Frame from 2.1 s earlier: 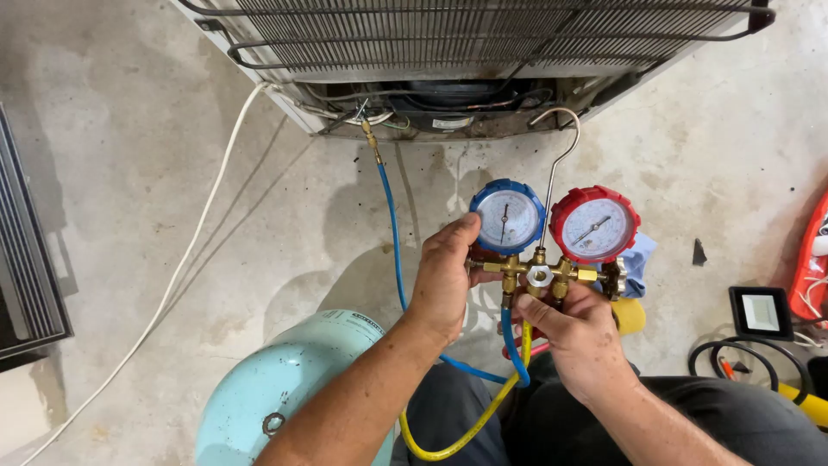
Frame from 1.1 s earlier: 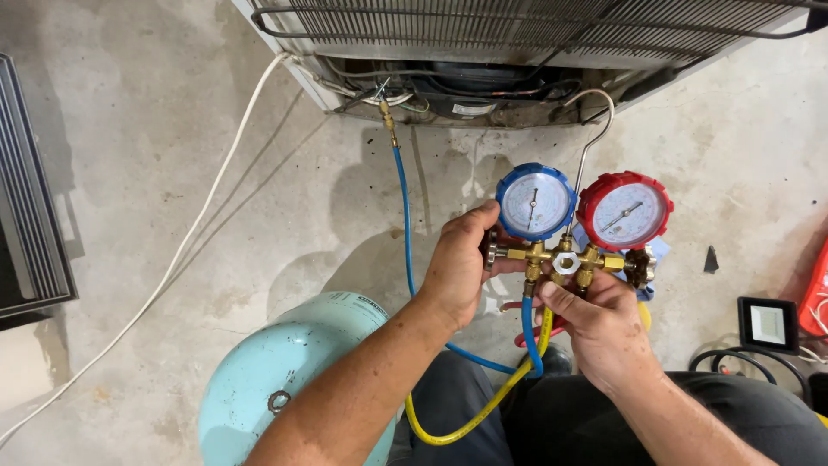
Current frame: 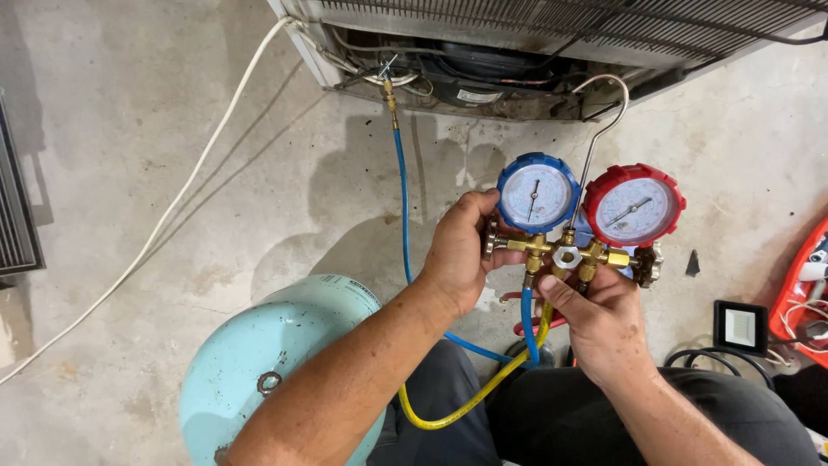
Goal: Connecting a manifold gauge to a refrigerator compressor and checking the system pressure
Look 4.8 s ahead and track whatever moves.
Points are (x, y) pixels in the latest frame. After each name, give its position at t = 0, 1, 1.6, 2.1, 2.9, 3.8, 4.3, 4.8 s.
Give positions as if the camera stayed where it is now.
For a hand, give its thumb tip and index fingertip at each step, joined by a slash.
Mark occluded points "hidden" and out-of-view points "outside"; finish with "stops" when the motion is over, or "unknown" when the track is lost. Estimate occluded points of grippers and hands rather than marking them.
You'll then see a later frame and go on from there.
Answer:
manifold gauge set with blue and red dials and hoses: (573, 232) (563, 231) (562, 232) (562, 231) (536, 222) (545, 227) stops
left hand: (492, 194)/(511, 201) (482, 198)/(504, 206) (483, 200)/(505, 205) (483, 199)/(501, 208) (466, 191)/(473, 189) (462, 201)/(472, 201) (468, 199)/(476, 202) (468, 193)/(480, 196)
right hand: (544, 280)/(540, 273) (535, 280)/(534, 272) (536, 278)/(533, 271) (534, 273)/(531, 281) (542, 266)/(528, 235) (532, 267)/(543, 282) (532, 264)/(528, 268) (527, 260)/(524, 261)

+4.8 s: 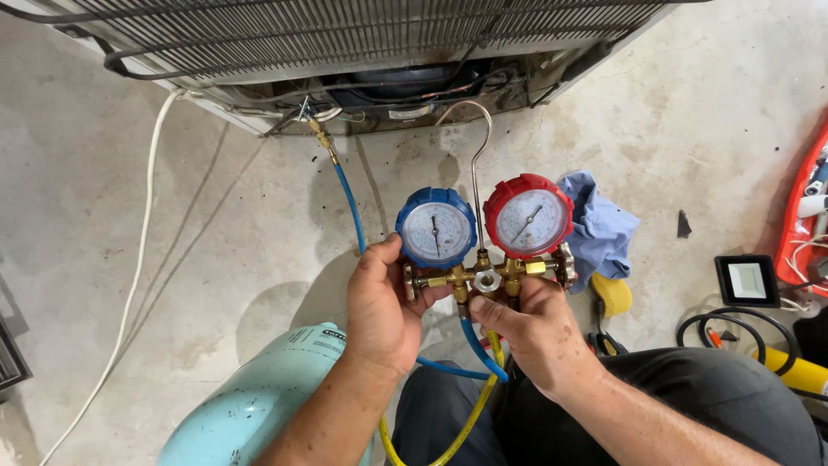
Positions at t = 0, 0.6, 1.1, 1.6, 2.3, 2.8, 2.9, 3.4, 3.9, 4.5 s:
manifold gauge set with blue and red dials and hoses: (485, 254) (485, 255) (484, 254) (485, 254) (483, 253) (484, 253) (486, 252) (514, 235) (523, 245) (521, 249)
left hand: (393, 241)/(409, 239) (396, 241)/(417, 238) (397, 240)/(415, 238) (397, 241)/(415, 240) (395, 241)/(414, 237) (397, 240)/(417, 236) (399, 239)/(418, 236) (417, 238)/(442, 237) (419, 251)/(452, 246) (421, 258)/(456, 261)
right hand: (471, 299)/(471, 298) (469, 302)/(467, 300) (469, 301)/(466, 301) (469, 302)/(470, 300) (468, 300)/(470, 306) (468, 300)/(471, 304) (470, 301)/(469, 300) (492, 284)/(488, 279) (495, 291)/(493, 287) (494, 299)/(493, 291)

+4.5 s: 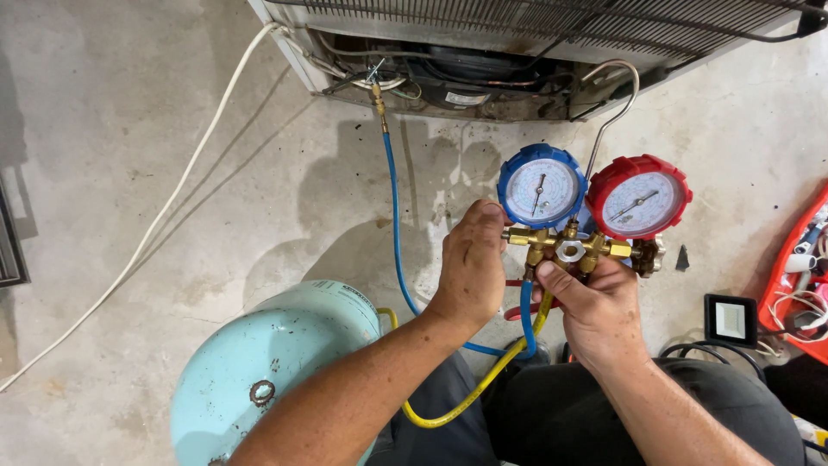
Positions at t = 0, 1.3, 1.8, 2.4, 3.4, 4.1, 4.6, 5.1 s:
left hand: (487, 216)/(513, 227) (488, 218)/(509, 229) (496, 216)/(510, 197) (493, 217)/(503, 235) stops
right hand: (541, 268)/(540, 261) (537, 263)/(537, 262) (544, 266)/(545, 264) (533, 263)/(534, 261) (526, 254)/(528, 259) (527, 259)/(528, 271) stops

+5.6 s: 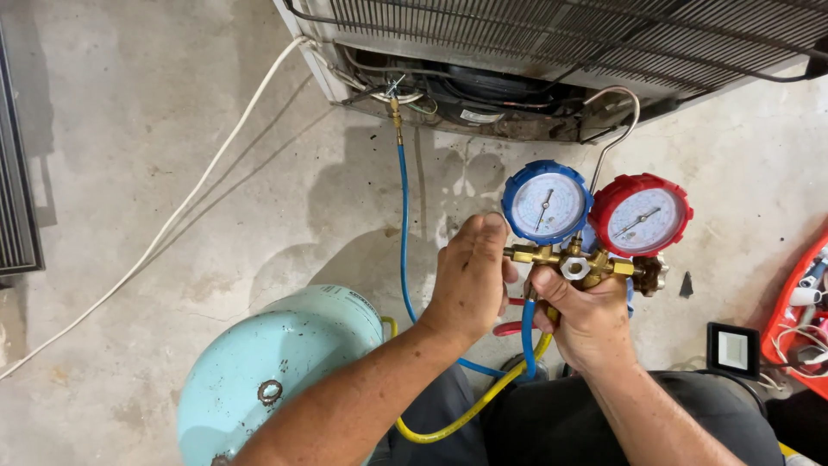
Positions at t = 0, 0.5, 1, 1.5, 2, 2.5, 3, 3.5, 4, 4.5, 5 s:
manifold gauge set with blue and red dials and hoses: (582, 242) (603, 236) (604, 235) (602, 236) (603, 237) (602, 237) (601, 237) (599, 237) (595, 238) stops
left hand: (491, 221)/(516, 247) (523, 258)/(519, 217) (528, 255)/(516, 220) (527, 252)/(514, 223) (527, 247)/(517, 230) (526, 247)/(516, 232) (524, 245)/(517, 235) (522, 235)/(514, 240) (529, 227)/(512, 261) (529, 227)/(516, 259) (527, 232)/(517, 256)
right hand: (536, 264)/(539, 274) (553, 258)/(557, 262) (552, 258)/(556, 261) (550, 259)/(554, 259) (549, 259)/(555, 259) (549, 259)/(556, 258) (547, 263)/(556, 260) (548, 262)/(555, 263) (544, 260)/(549, 263) stops

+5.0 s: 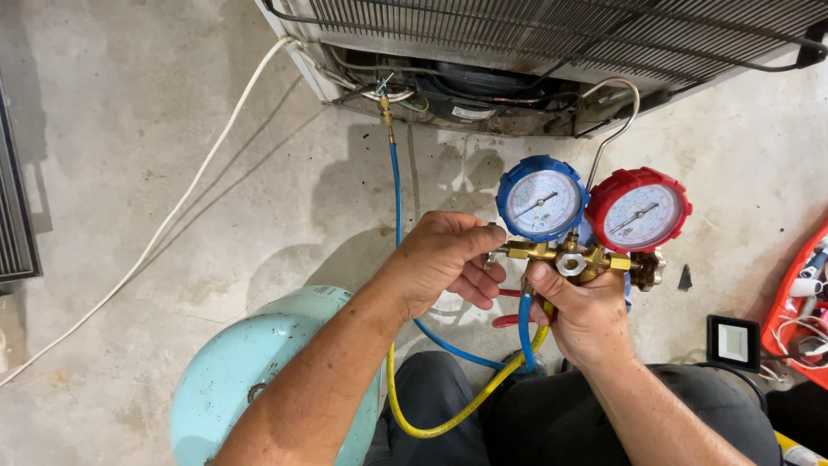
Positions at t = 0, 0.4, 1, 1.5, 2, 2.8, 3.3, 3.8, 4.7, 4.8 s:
manifold gauge set with blue and red dials and hoses: (578, 238) (577, 231) (552, 244) (540, 246) (560, 250) (561, 245) (558, 241) stops
left hand: (513, 230)/(504, 254) (511, 241)/(505, 242) (463, 203)/(483, 233) (452, 228)/(474, 244) (467, 227)/(488, 246) (475, 221)/(498, 245) (477, 216)/(500, 232) stops
right hand: (531, 260)/(536, 265) (535, 255)/(534, 262) (509, 270)/(519, 276) (497, 271)/(498, 277) (508, 268)/(507, 266) (522, 265)/(519, 278) (516, 262)/(516, 274) (512, 270)/(512, 282) (510, 263)/(511, 273) (511, 264)/(512, 274)

